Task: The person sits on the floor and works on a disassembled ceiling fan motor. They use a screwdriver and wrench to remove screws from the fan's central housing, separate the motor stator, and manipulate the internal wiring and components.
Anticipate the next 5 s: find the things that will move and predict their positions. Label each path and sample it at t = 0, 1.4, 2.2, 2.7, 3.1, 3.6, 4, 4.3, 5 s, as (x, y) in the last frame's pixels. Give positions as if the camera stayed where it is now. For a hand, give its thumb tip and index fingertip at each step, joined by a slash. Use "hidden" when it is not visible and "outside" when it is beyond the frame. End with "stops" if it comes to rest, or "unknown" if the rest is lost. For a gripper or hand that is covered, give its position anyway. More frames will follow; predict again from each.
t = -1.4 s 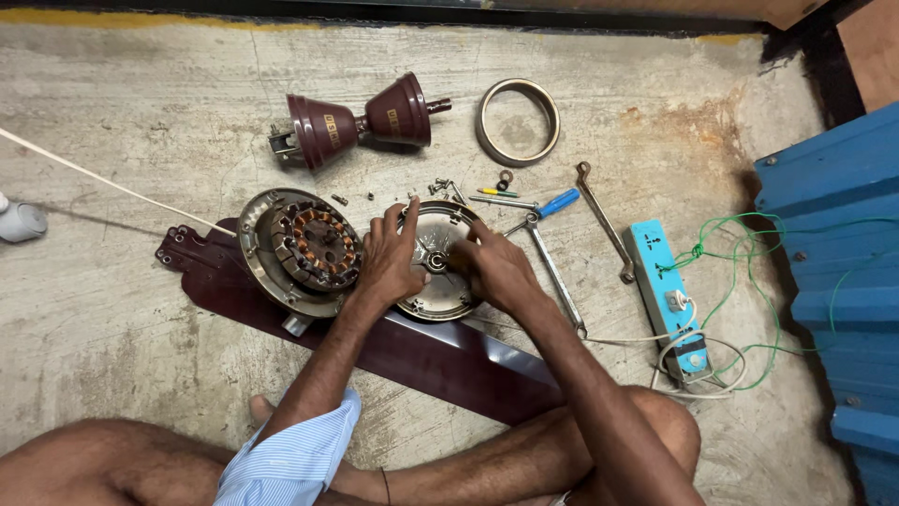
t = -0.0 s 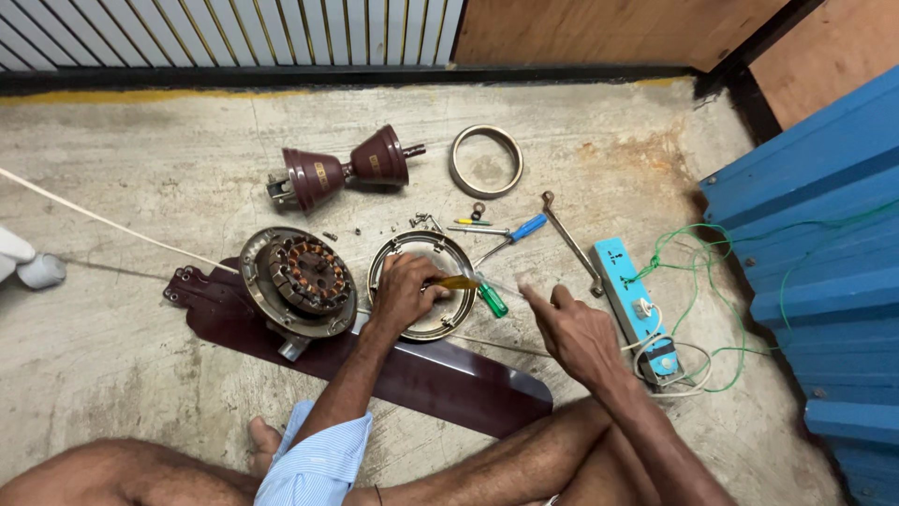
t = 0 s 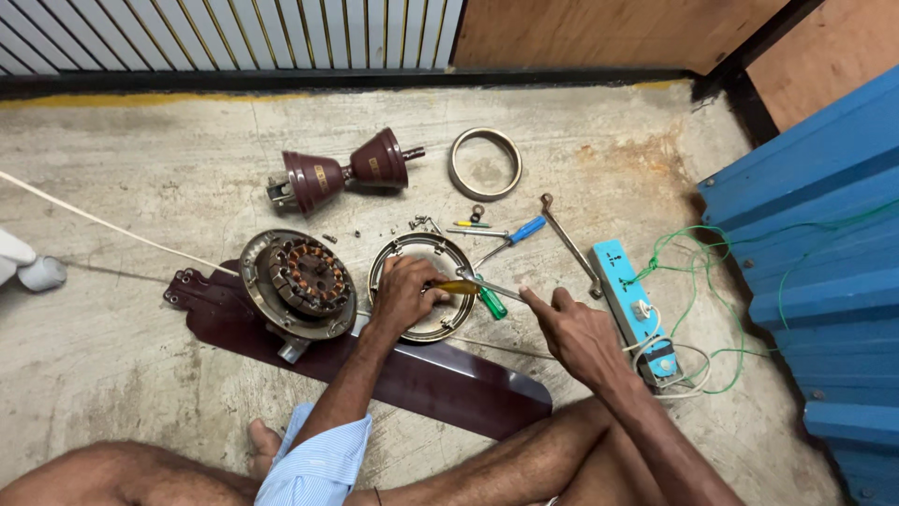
yellow-handled screwdriver: (451, 287) (454, 280) (449, 282) (452, 282) (449, 280) (456, 279) (456, 278) (456, 280) (422, 235)
silver ring wrench: (514, 295) (520, 292) (513, 315) (530, 316) (516, 313) (519, 323) (528, 339) (513, 337) (524, 331)
left hand: (447, 297)/(443, 283) (449, 297)/(443, 279) (448, 297)/(441, 279) (447, 297)/(442, 280) (449, 296)/(442, 279) (447, 291)/(443, 279) (449, 294)/(441, 280) (448, 299)/(440, 283) (427, 259)/(422, 256)
right hand: (543, 313)/(525, 281) (534, 332)/(536, 314) (533, 348)/(521, 320) (563, 330)/(549, 308) (533, 324)/(530, 328) (528, 350)/(517, 359) (520, 368)/(506, 374) (504, 365)/(492, 372) (516, 364)/(501, 369)

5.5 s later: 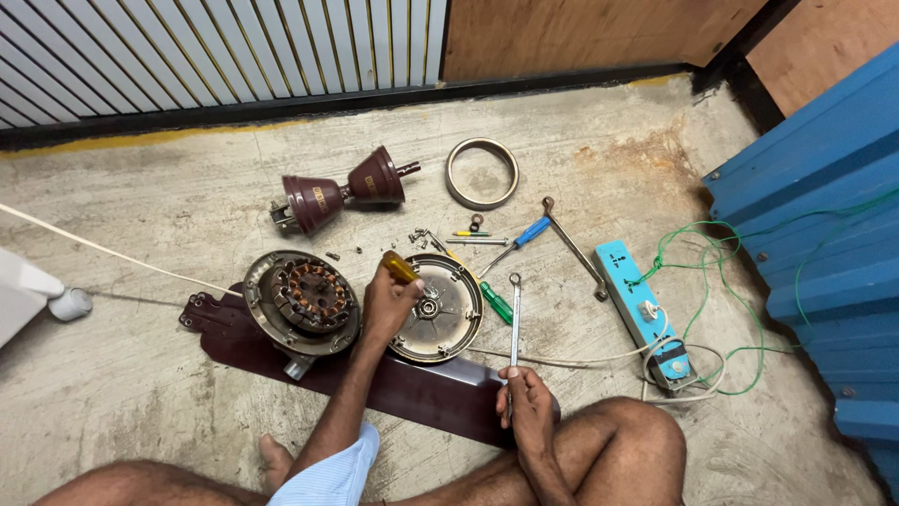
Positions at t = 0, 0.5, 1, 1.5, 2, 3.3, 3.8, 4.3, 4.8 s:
yellow-handled screwdriver: (402, 271) (415, 277) (412, 285) (420, 288) (476, 338) (509, 335) stops
silver ring wrench: (514, 336) (508, 337) (505, 338) (503, 339) (500, 354) (517, 348) stops
maroon fan motor housing with stator: (303, 302) (303, 302) (303, 302) (303, 302) (303, 302) (303, 302) (348, 302) (364, 286) (369, 284)
left hand: (421, 283)/(403, 263) (429, 292)/(413, 265) (426, 303)/(414, 275) (436, 305)/(427, 283) (471, 354)/(467, 338) (209, 316)/(203, 299) (295, 306)/(308, 289) (319, 323)/(313, 300) (321, 314)/(318, 302)
right hand: (513, 371)/(499, 377) (509, 370)/(497, 377) (506, 371)/(495, 378) (504, 371)/(492, 379) (509, 373)/(502, 361) (484, 354)/(485, 340) (356, 282)/(355, 277) (386, 279)/(383, 268) (368, 282)/(384, 261)

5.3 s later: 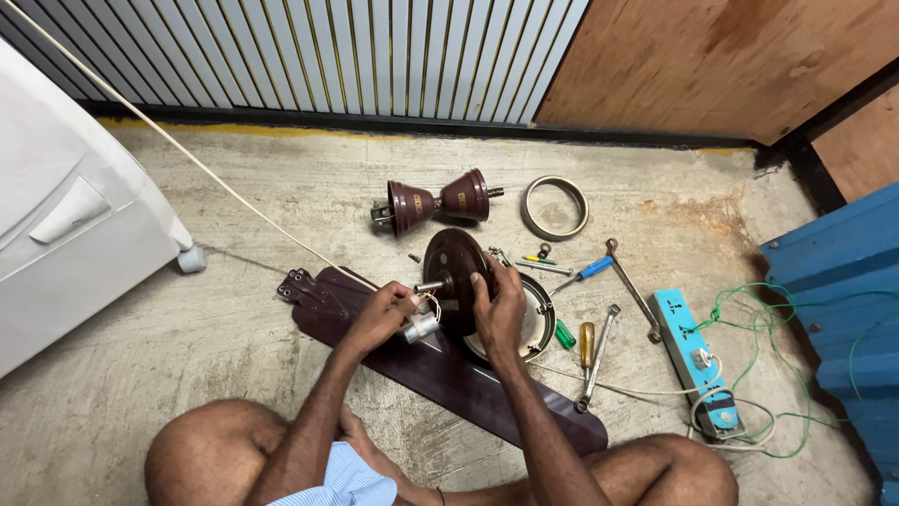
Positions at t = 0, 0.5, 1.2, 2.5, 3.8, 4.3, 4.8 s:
maroon fan motor housing with stator: (457, 281) (454, 281) (465, 282) (459, 296) stops
left hand: (416, 299)/(416, 299) (408, 290)/(406, 288) (418, 271)/(434, 276) (439, 269)/(444, 252) (445, 275)/(446, 258) (448, 264)/(450, 255) (443, 263)/(449, 260)
right hand: (477, 277)/(488, 259) (474, 282)/(487, 260) (492, 276)/(505, 255) (496, 305)/(505, 282) (453, 279)/(460, 271) (457, 280)/(461, 266) (453, 289)/(458, 273)

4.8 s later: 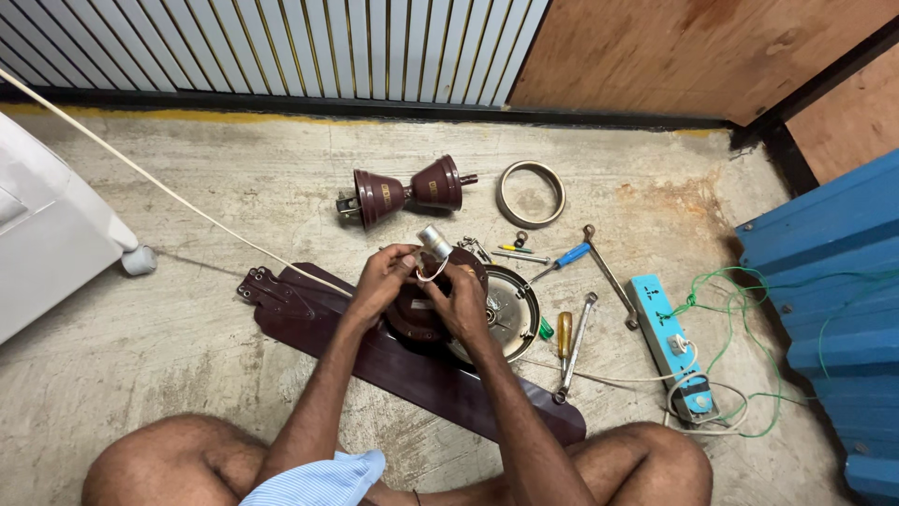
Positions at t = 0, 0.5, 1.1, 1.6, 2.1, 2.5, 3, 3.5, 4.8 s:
left hand: (414, 259)/(421, 255) (411, 255)/(416, 261) (406, 261)/(409, 274) (407, 252)/(420, 268) (411, 254)/(425, 257) (412, 252)/(429, 263) (412, 254)/(427, 260) (426, 250)/(442, 260) (423, 261)/(432, 268)

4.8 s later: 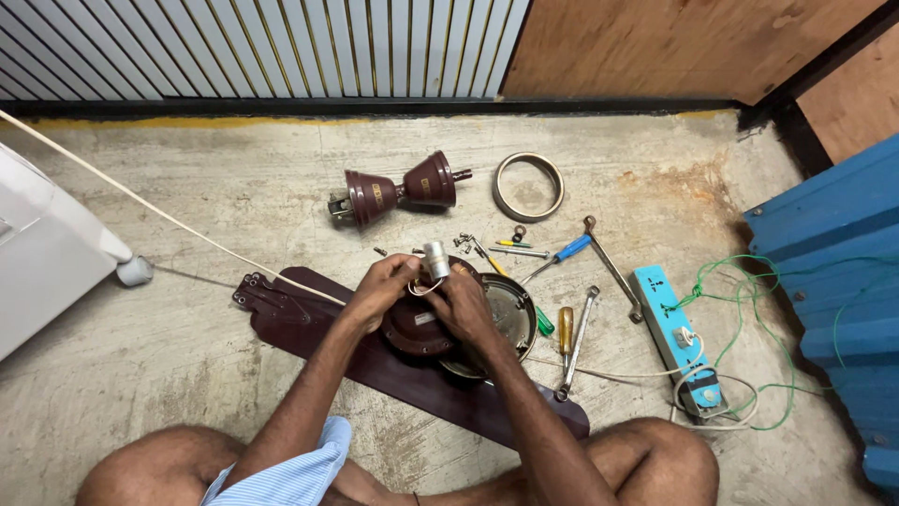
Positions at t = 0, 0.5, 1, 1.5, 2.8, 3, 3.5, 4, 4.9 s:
maroon fan motor housing with stator: (426, 309) (426, 307) (426, 306) (428, 310) (423, 303) (433, 306) (437, 311) (444, 304) (449, 305)
left hand: (414, 262)/(425, 268) (400, 258)/(419, 267) (407, 253)/(423, 263) (410, 250)/(426, 267) (421, 269)/(424, 258) (430, 279)/(431, 266) (479, 322)/(478, 285) (477, 316)/(483, 293) (473, 298)/(469, 299)
right hand: (421, 294)/(422, 276) (417, 291)/(420, 281) (421, 288)/(418, 274) (418, 292)/(417, 277) (415, 272)/(423, 263) (433, 276)/(436, 266) (487, 324)/(482, 296) (479, 317)/(496, 301) (496, 308)/(489, 290)

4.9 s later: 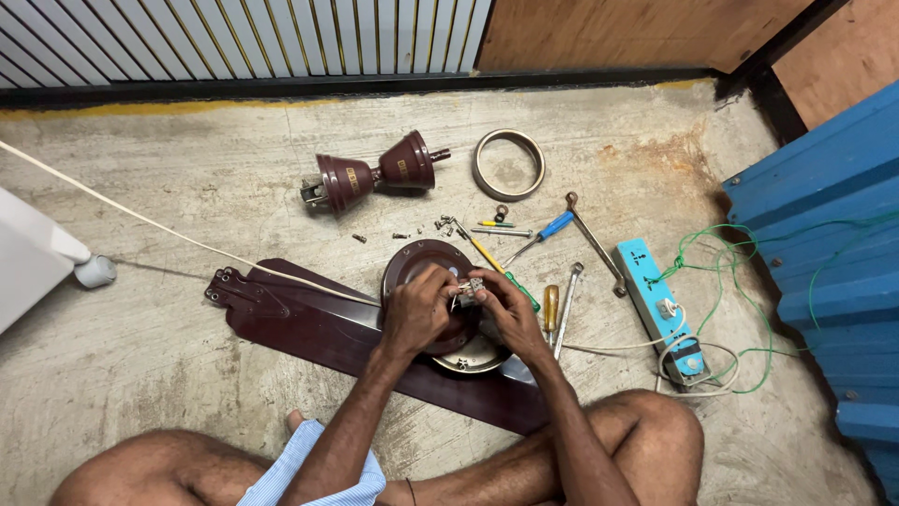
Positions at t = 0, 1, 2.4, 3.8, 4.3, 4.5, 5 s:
left hand: (454, 285)/(450, 286) (452, 278)/(447, 283) (456, 279)/(444, 295) (462, 287)/(459, 274) (460, 287)/(457, 276) (464, 287)/(459, 275) (480, 296)/(461, 263)
right hand: (478, 295)/(471, 277) (479, 290)/(468, 278) (485, 278)/(463, 277) (469, 293)/(474, 270) (471, 295)/(480, 272) (470, 292)/(479, 268) (473, 288)/(478, 259)

